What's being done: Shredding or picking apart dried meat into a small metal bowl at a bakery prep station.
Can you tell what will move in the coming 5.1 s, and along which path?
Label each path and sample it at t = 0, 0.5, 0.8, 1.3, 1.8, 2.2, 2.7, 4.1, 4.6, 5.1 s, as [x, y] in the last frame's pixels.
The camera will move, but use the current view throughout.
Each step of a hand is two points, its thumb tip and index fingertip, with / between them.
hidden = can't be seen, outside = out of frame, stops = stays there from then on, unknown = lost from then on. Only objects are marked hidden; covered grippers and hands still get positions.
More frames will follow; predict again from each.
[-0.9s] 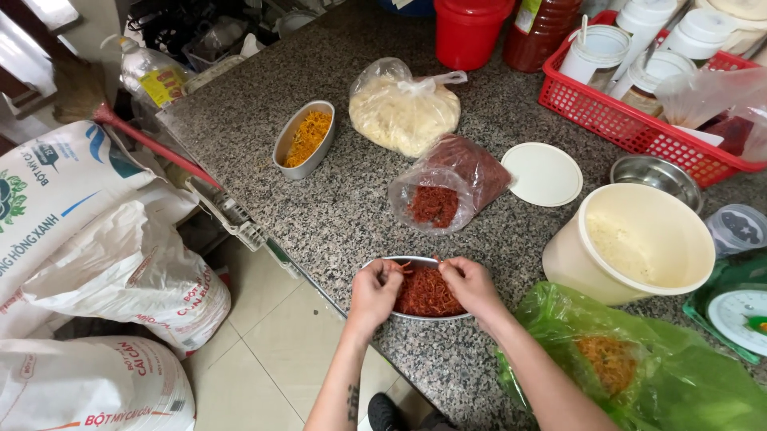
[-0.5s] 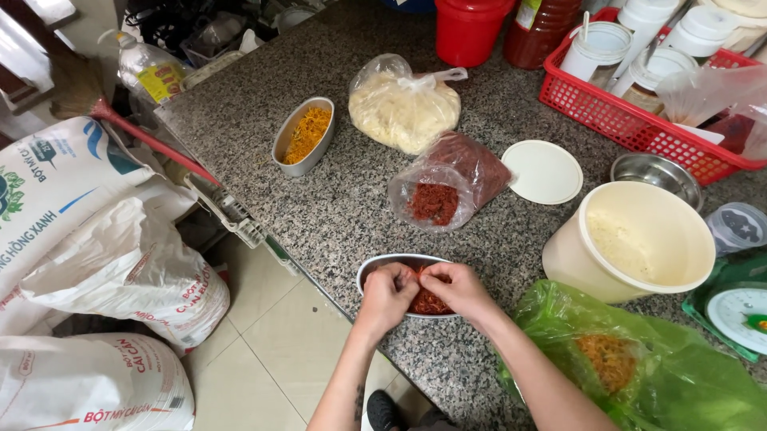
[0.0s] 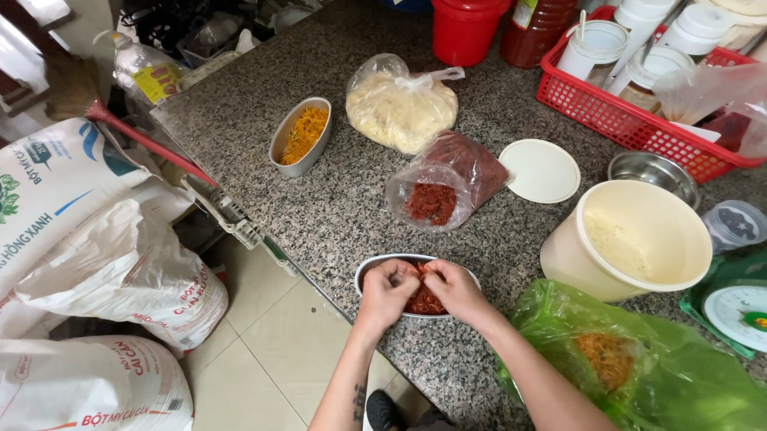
left hand: [414, 281]/[418, 277] [417, 286]/[415, 278] [419, 286]/[420, 285] [400, 272]/[404, 274] [404, 277]/[412, 277] [418, 278]/[419, 277] [409, 282]/[413, 280] [426, 282]/[424, 278] [413, 278]/[419, 273] [404, 277]/[409, 278]
right hand: [424, 278]/[419, 280] [429, 278]/[423, 277] [428, 278]/[420, 279] [437, 270]/[432, 275] [431, 278]/[430, 275] [426, 280]/[424, 276] [430, 278]/[430, 277] [434, 262]/[421, 259] [432, 273]/[424, 269] [436, 271]/[426, 269]

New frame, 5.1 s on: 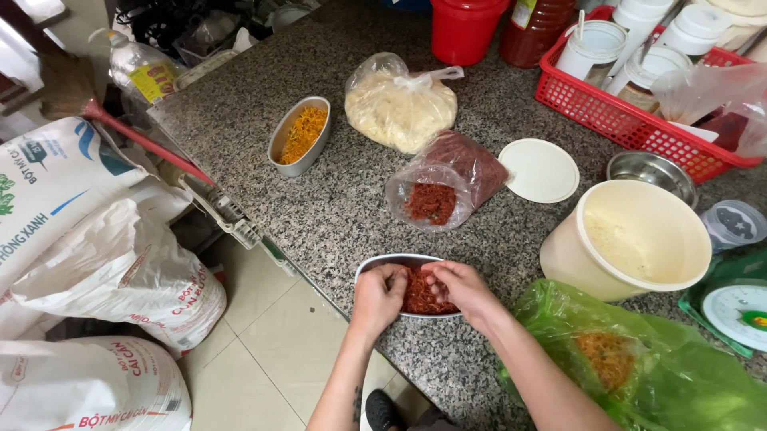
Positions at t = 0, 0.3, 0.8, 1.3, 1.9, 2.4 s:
right hand: [437, 271]/[426, 270] [430, 276]/[423, 268] [433, 276]/[420, 274] [437, 278]/[426, 264] [428, 279]/[422, 274] [420, 281]/[414, 283]

